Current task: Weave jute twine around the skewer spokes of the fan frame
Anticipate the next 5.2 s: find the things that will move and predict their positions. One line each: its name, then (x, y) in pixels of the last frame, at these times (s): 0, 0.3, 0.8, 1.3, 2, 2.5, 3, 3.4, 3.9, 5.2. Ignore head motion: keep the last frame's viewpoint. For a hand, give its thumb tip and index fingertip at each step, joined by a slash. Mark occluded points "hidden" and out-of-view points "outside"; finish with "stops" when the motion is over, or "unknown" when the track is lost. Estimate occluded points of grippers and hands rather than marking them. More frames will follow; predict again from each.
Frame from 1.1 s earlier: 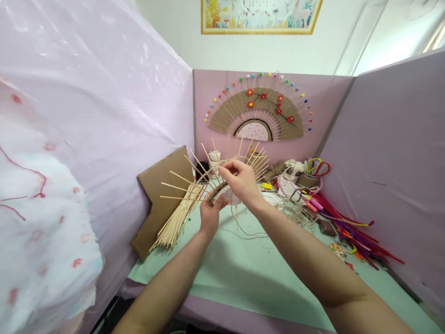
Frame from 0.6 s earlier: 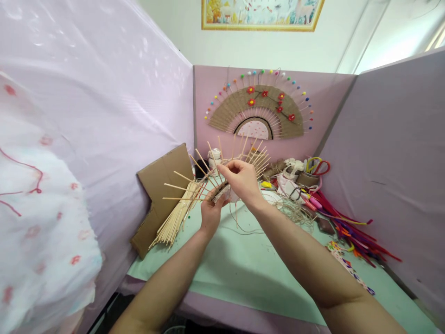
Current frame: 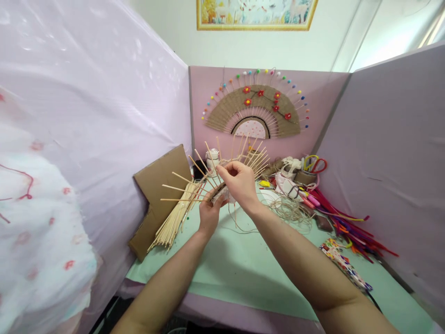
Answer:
skewer fan frame with pink half-round base: (216, 190) (216, 189) (222, 194) (223, 196) (225, 189) (223, 187) (226, 192) (236, 190) (240, 188) (248, 193)
loose jute twine: (236, 221) (234, 220) (237, 230) (238, 230) (239, 229) (238, 222) (237, 223) (237, 223) (239, 221) (267, 219)
left hand: (223, 194)/(220, 186) (224, 194)/(220, 185) (228, 198)/(225, 189) (229, 200)/(225, 190) (228, 197)/(223, 188) (224, 195)/(220, 186) (228, 199)/(226, 190) (230, 202)/(229, 191) (232, 204)/(233, 192) (238, 212)/(245, 202)
right hand: (219, 166)/(223, 176) (227, 171)/(224, 167) (241, 187)/(230, 178) (243, 183)/(237, 181) (247, 191)/(236, 172) (238, 178)/(237, 175) (239, 189)/(235, 175) (249, 194)/(243, 192) (260, 198)/(251, 194) (280, 222)/(274, 208)

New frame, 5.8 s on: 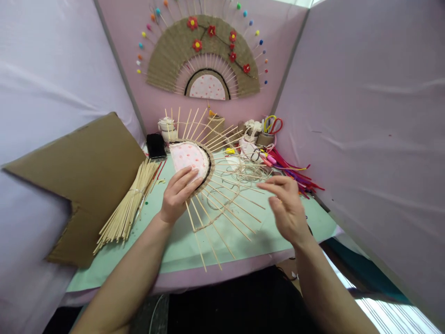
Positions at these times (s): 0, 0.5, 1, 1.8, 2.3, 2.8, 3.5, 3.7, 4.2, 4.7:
floral-patterned hot glue gun: (288, 203) (288, 203) (288, 201) (286, 205) (269, 208) (267, 208) (268, 210) (268, 210) (268, 209) (300, 195)
left hand: (196, 188)/(204, 180) (198, 190)/(207, 184) (200, 188)/(206, 181) (200, 189)/(208, 182) (201, 193)/(210, 186) (203, 193)/(211, 186) (204, 193)/(211, 187) (203, 194)/(211, 187) (204, 194)/(212, 187) (192, 182)/(198, 172)
right hand: (270, 195)/(259, 185) (256, 205)/(253, 200) (284, 209)/(289, 198) (288, 214)/(285, 223) (271, 209)/(266, 228) (269, 211)/(270, 235) (268, 212)/(265, 230) (267, 213)/(264, 229) (266, 212)/(268, 232) (295, 204)/(298, 207)

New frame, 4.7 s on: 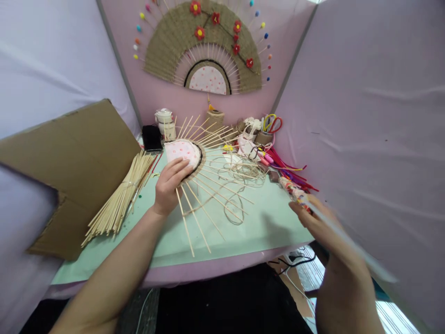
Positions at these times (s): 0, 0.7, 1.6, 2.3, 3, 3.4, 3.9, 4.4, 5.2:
skewer fan frame with pink half-round base: (199, 158) (202, 160) (207, 164) (208, 164) (206, 164) (201, 159) (205, 161) stops
loose jute twine: (234, 194) (234, 194) (233, 195) (234, 197) (229, 192) (229, 192) (224, 184) stops
floral-patterned hot glue gun: (296, 194) (280, 212) stops
left hand: (187, 176)/(194, 166) (194, 182)/(199, 170) (197, 185)/(205, 176) (196, 185)/(204, 176) (193, 182)/(200, 172) (188, 177)/(191, 167) (192, 180)/(197, 170) stops
right hand: (290, 203)/(292, 206) (270, 189)/(267, 186) (239, 186)/(240, 190) (238, 188)/(241, 191) (252, 187)/(248, 173) (249, 196)/(250, 188) (226, 181)/(227, 173) (229, 180)/(228, 178) (230, 182)/(231, 178)

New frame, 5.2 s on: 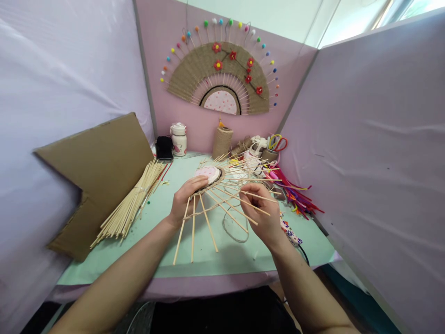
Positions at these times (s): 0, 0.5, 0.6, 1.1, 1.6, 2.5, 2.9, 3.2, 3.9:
skewer fan frame with pink half-round base: (218, 174) (219, 176) (220, 177) (219, 175) (220, 175) (220, 176) (218, 174) (218, 172) (193, 160)
loose jute twine: (236, 199) (236, 200) (236, 200) (236, 200) (237, 200) (238, 202) (239, 204) (241, 203) (226, 209)
left hand: (204, 192)/(210, 183) (205, 193)/(211, 184) (206, 193)/(211, 184) (204, 192)/(210, 183) (205, 193)/(211, 184) (205, 194)/(211, 185) (203, 192)/(209, 183) (203, 191)/(205, 181) (188, 175)/(180, 167)
right hand: (241, 196)/(241, 192) (239, 200)/(239, 197) (239, 200)/(239, 198) (240, 198)/(242, 182) (241, 199)/(239, 189) (243, 200)/(241, 189) (249, 206)/(248, 196) (250, 200)/(251, 188) (238, 225)/(232, 220)

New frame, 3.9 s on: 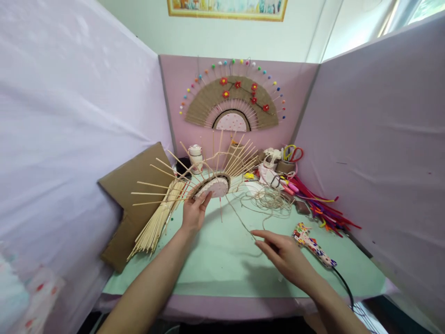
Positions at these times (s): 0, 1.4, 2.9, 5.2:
loose jute twine: (243, 224) (244, 211) stops
floral-patterned hot glue gun: (310, 244) hidden (221, 180) (258, 189)
left hand: (206, 192)/(199, 185) (195, 189)/(190, 187) (207, 195)/(206, 186) (206, 195)/(203, 187)

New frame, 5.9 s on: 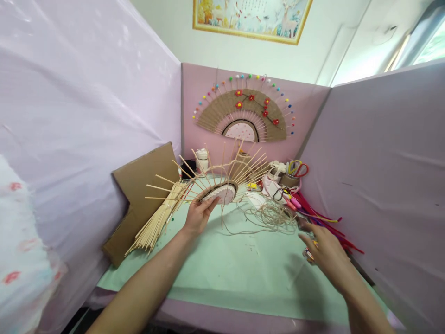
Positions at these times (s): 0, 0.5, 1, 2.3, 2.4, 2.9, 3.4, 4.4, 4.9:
skewer fan frame with pink half-round base: (218, 185) (219, 188) (221, 188) (222, 188) (222, 188) (222, 192) stops
loose jute twine: (259, 219) (231, 216) (244, 216) (244, 215) (244, 215) (251, 221) (253, 222) (254, 223) (257, 223)
floral-patterned hot glue gun: (310, 252) (326, 261) stops
left hand: (213, 197)/(209, 189) (216, 200)/(215, 191) (217, 200)/(216, 191) (218, 201)/(217, 192) stops
right hand: (301, 233)/(302, 227) (231, 181)/(237, 179) (243, 175)/(244, 180) (238, 174)/(240, 177) (239, 174)/(242, 175) (240, 185)/(235, 176) (245, 184)/(243, 185) (249, 185)/(244, 187) (249, 190)/(247, 182)

